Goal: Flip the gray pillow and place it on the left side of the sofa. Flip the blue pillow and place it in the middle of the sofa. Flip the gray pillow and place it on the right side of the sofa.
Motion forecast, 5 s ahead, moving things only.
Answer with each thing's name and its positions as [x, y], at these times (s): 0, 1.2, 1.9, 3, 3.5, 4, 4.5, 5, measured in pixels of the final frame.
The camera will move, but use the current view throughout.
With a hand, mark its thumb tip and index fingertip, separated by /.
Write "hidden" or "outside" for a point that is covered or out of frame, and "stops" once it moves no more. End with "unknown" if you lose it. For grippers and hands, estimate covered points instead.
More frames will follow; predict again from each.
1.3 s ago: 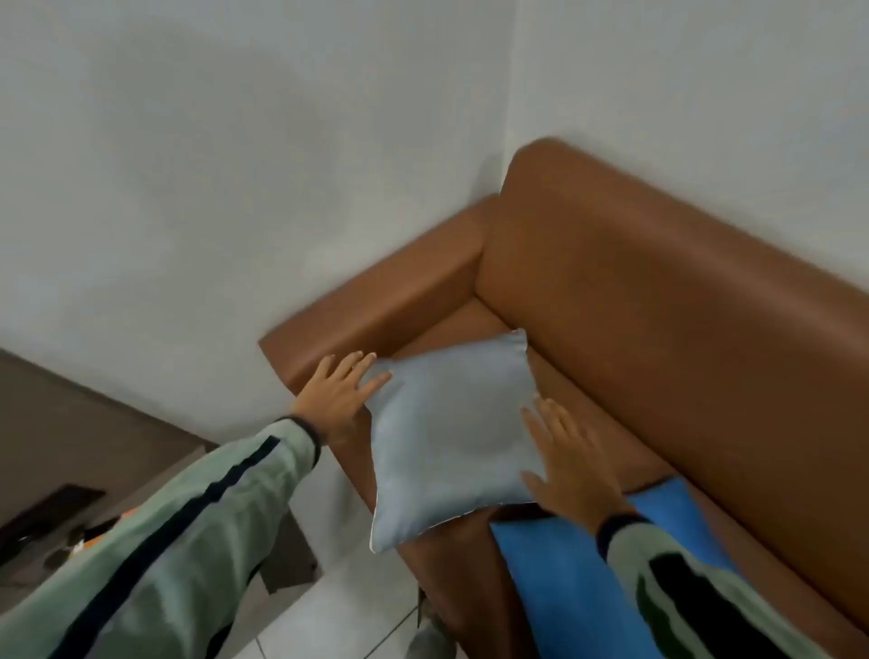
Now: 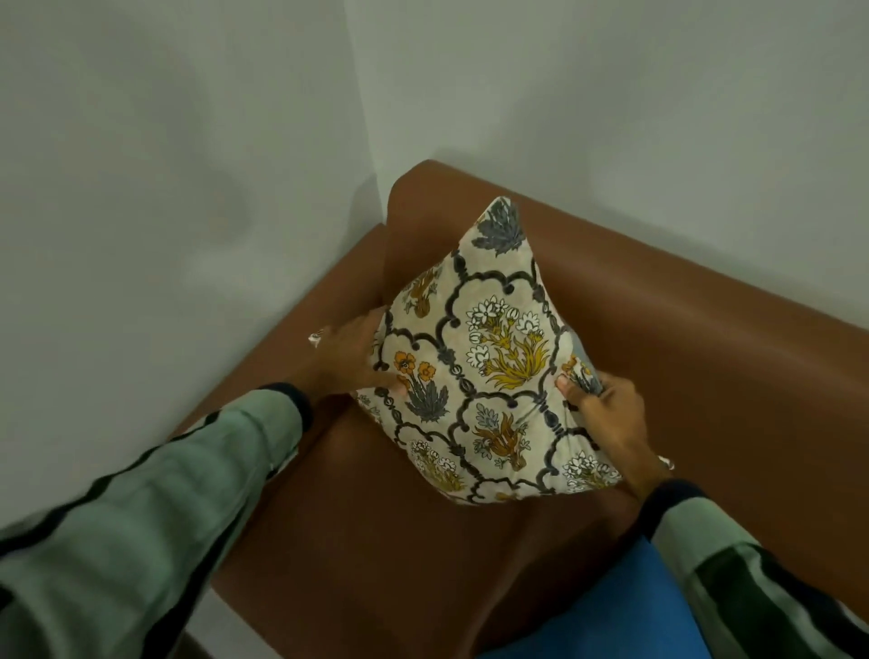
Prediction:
gray-backed cream floral pillow: [482, 374] [467, 383] stops
blue pillow with fan pattern: [618, 618] outside [735, 527] [770, 542] [770, 542] [770, 542] [770, 542] [764, 553]
left hand: [412, 385]/[395, 310] outside/[539, 651] [703, 598]/[625, 467] outside outside outside outside outside/[866, 579]
right hand: [557, 382]/[560, 390] outside outside outside outside outside outside outside

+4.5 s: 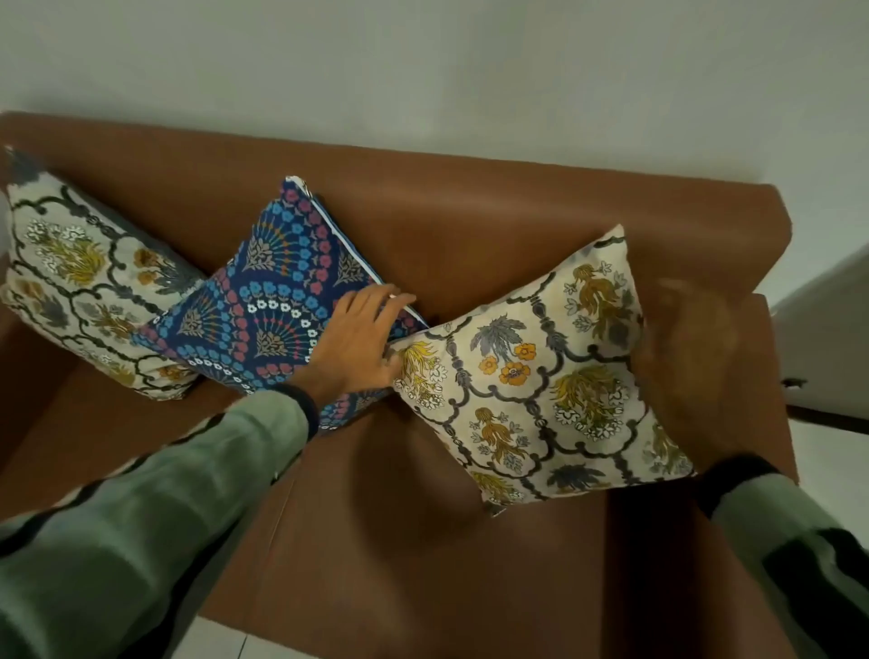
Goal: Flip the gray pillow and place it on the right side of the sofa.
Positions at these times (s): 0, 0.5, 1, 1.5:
blue pillow with fan pattern: [282, 310] [270, 321] [268, 332] [267, 318]
left hand: [400, 353]/[409, 295] [350, 379]/[371, 320] [334, 391]/[365, 336] [301, 372]/[275, 325]
right hand: [658, 324]/[669, 293] [508, 398]/[516, 335] [493, 385]/[503, 320] [403, 395]/[374, 352]

